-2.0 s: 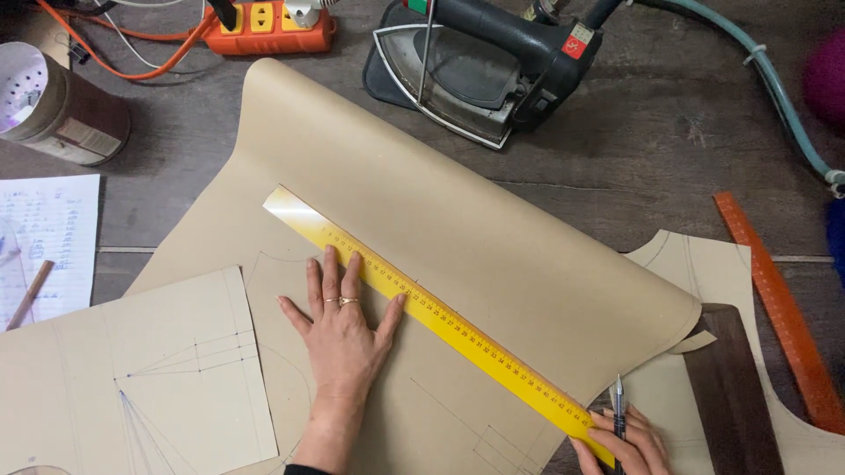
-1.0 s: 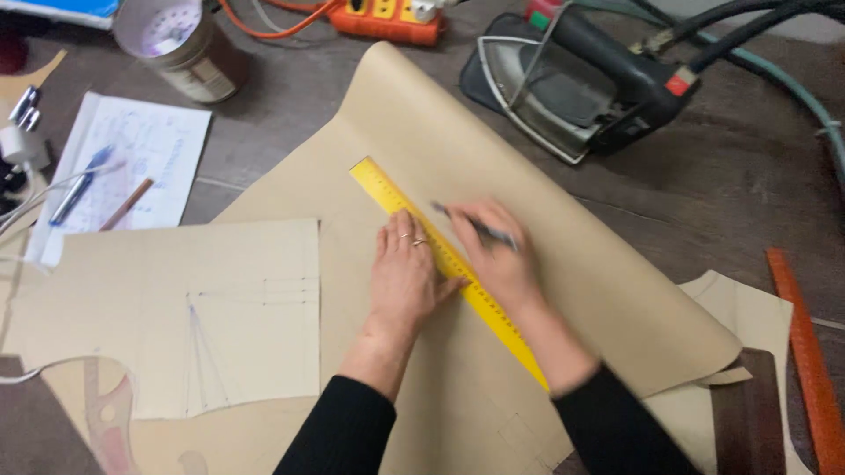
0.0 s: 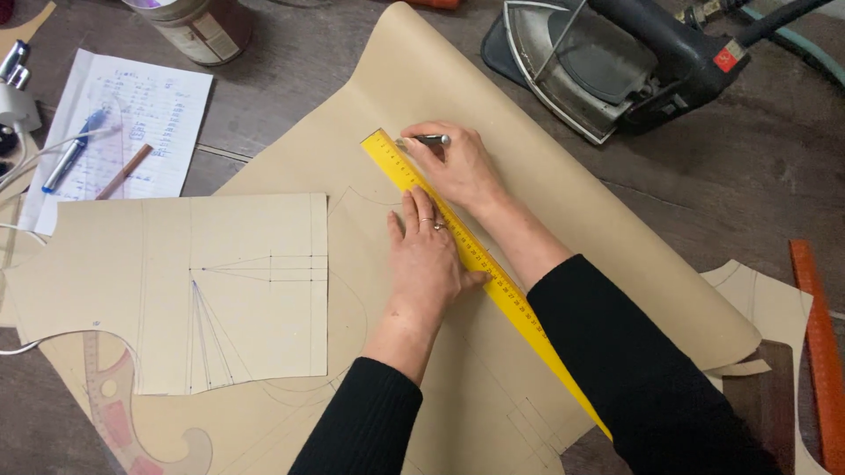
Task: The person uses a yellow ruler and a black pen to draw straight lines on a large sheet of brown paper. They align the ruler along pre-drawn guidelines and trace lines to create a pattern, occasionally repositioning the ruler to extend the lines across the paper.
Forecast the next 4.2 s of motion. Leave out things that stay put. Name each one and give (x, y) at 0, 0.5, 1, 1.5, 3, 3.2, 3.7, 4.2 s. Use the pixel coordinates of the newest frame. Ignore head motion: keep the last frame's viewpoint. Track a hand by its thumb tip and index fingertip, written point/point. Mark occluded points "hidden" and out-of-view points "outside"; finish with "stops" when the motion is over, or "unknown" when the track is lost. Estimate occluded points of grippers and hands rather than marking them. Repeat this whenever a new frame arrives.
yellow ruler: (494, 282) (502, 288) (499, 287) (524, 372) (486, 355) (490, 352) (496, 345) (495, 340)
black pen: (425, 140) (524, 244) (693, 439) (615, 446) (578, 415) (579, 413) stops
cream bodice pattern piece with drawn darts: (178, 288) (178, 288) (178, 288) (178, 288) (178, 288) (178, 288) (178, 288) (195, 282)
left hand: (486, 283)/(429, 201) (490, 286)/(431, 200) (492, 279)/(434, 218) (478, 350)/(436, 280) (390, 437)/(365, 397) (389, 437)/(366, 396) (191, 387)/(135, 388) (180, 377)/(130, 380)
right hand: (410, 141)/(402, 137) (500, 244)/(492, 239) (666, 432)/(651, 423) (588, 463)/(588, 423) (565, 447)/(556, 402) (564, 444)/(558, 401) stops

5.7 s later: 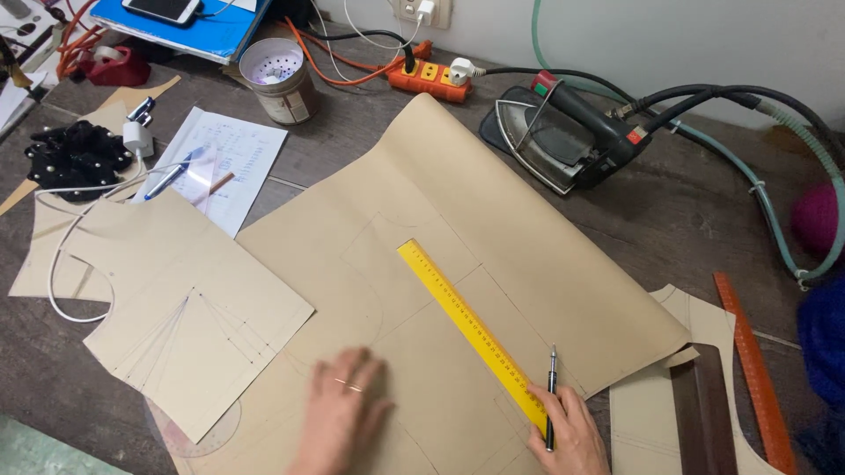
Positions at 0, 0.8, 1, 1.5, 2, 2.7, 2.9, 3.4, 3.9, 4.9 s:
yellow ruler: (481, 342) (479, 331) (417, 325) (244, 299) (268, 287) (267, 290) (267, 291) (271, 294) stops
black pen: (551, 398) (539, 384) (483, 384) (465, 306) (451, 299) stops
left hand: (382, 399)/(377, 362) (451, 421)/(445, 394) (458, 396)/(447, 365) (242, 307)/(244, 290) (272, 280)/(267, 280) (279, 279)/(272, 281) (277, 282)/(272, 283) (281, 283)/(275, 285) (282, 283)/(275, 285) (296, 289)/(278, 283)
right hand: (537, 427)/(531, 385) (522, 425)/(521, 371) (465, 415)/(468, 368) (450, 324)/(449, 301) (442, 311)/(435, 300) stops

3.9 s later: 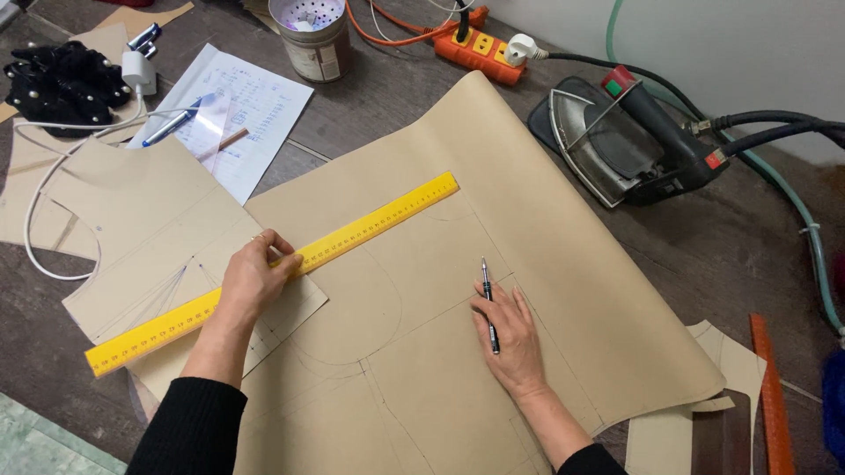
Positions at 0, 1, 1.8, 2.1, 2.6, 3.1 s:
yellow ruler: (281, 270) (286, 275) (281, 347) (292, 328) (280, 344) (258, 362)
left hand: (295, 259)/(287, 260) (313, 269)/(292, 259) (302, 336)/(275, 323) (298, 337)/(271, 322) (301, 337)/(275, 325) (284, 375)/(252, 323)

